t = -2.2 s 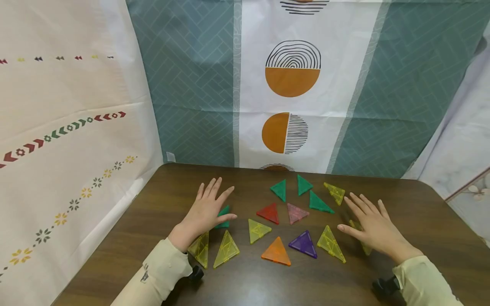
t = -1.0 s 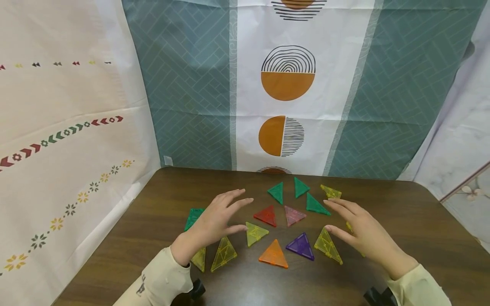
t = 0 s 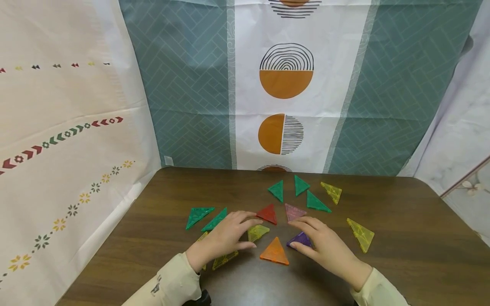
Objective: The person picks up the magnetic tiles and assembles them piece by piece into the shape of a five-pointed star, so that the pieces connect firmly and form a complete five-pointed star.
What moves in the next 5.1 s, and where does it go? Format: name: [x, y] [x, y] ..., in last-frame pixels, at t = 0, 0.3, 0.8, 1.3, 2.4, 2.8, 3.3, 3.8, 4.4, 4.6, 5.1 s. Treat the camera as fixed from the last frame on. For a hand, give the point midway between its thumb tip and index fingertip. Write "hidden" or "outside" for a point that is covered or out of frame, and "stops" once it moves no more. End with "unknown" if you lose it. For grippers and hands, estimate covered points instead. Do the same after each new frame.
small yellow equilateral triangle tile: [257, 232] [257, 232] [257, 232] [257, 234] [264, 240] [265, 239] stops
left hand: [258, 235] [257, 235] [254, 236] [254, 240] [263, 246] [265, 248] [265, 250] [264, 250] [268, 250] stops
right hand: [288, 235] [280, 241] [271, 253] [272, 254] [281, 241] [295, 236] [294, 246] [292, 243] [287, 241] [288, 240] [291, 223]

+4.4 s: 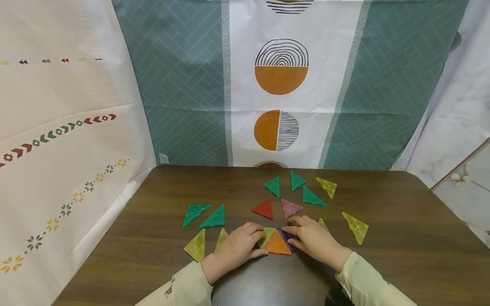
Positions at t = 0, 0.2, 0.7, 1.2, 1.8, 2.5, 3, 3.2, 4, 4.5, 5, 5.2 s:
pink triangle tile: [289, 208] [289, 208] [289, 208] [288, 208] [288, 208] [288, 212] [285, 220] [285, 222] [288, 222] stops
left hand: [266, 245] [266, 245] [266, 245] [266, 244] [266, 245] [265, 245] [266, 245] [266, 245] [264, 238] [259, 215] [268, 214] [269, 217]
right hand: [284, 236] [285, 235] [288, 218] [284, 206] [282, 209] [283, 213] [281, 219] [280, 221] [285, 229] [281, 239] stops

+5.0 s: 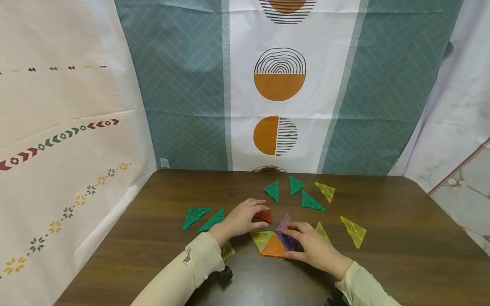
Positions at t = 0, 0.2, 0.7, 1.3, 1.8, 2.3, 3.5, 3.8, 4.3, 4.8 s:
red triangle tile: [264, 215] [266, 216] [266, 216] [265, 221] [265, 222] [267, 225] [263, 221] stops
yellow right triangle tile: [321, 230] [321, 230] [321, 230] [321, 230] [321, 230] [321, 230] [321, 230] [321, 230] [321, 230] [326, 240]
left hand: [266, 217] [267, 220] [264, 221] [264, 226] [266, 230] [269, 227] [301, 228] [308, 233] [317, 239] [322, 243]
right hand: [281, 243] [281, 243] [281, 244] [281, 243] [282, 244] [282, 243] [323, 218] [330, 220] [342, 228] [349, 233]

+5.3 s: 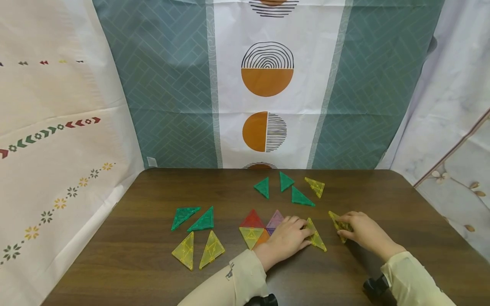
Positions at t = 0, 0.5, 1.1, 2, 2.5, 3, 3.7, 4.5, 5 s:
yellow right triangle tile: [339, 224] [335, 227] [328, 231] [317, 233] stops
left hand: [311, 238] [309, 238] [307, 239] [306, 242] [301, 228] [300, 208] [304, 201] [304, 205] [302, 207]
right hand: [335, 228] [330, 230] [324, 233] [315, 237] [315, 228] [316, 207] [316, 190] stops

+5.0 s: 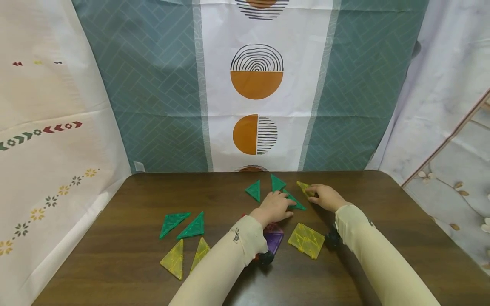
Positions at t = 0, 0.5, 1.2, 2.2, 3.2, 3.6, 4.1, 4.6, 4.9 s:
yellow right triangle tile: [305, 189] [305, 192] hidden [296, 207] stops
green triangle tile: [296, 203] [293, 205] [290, 211] hidden [287, 217] stops
left hand: [294, 210] [291, 213] [289, 220] unknown

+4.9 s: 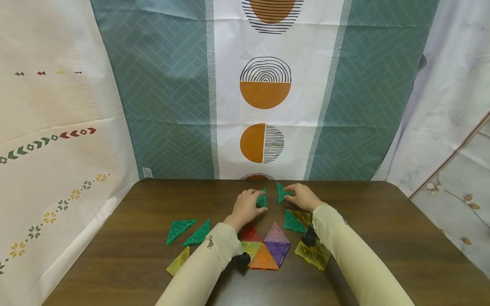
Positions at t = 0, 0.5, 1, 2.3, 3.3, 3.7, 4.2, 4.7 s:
green triangle tile: [262, 200] [262, 200] [263, 199] [260, 206] [262, 210] [262, 210] [260, 210] [258, 212]
green triangle tile: [283, 193] [282, 194] [281, 193] [274, 201] [268, 206] [268, 206] [268, 207] [267, 210]
left hand: [264, 201] [263, 202] [263, 202] [260, 210] [261, 214] [261, 214] [260, 210] [254, 209]
right hand: [282, 194] [278, 198] [276, 200] [273, 210] [266, 216] [267, 215] [267, 210] [263, 207]

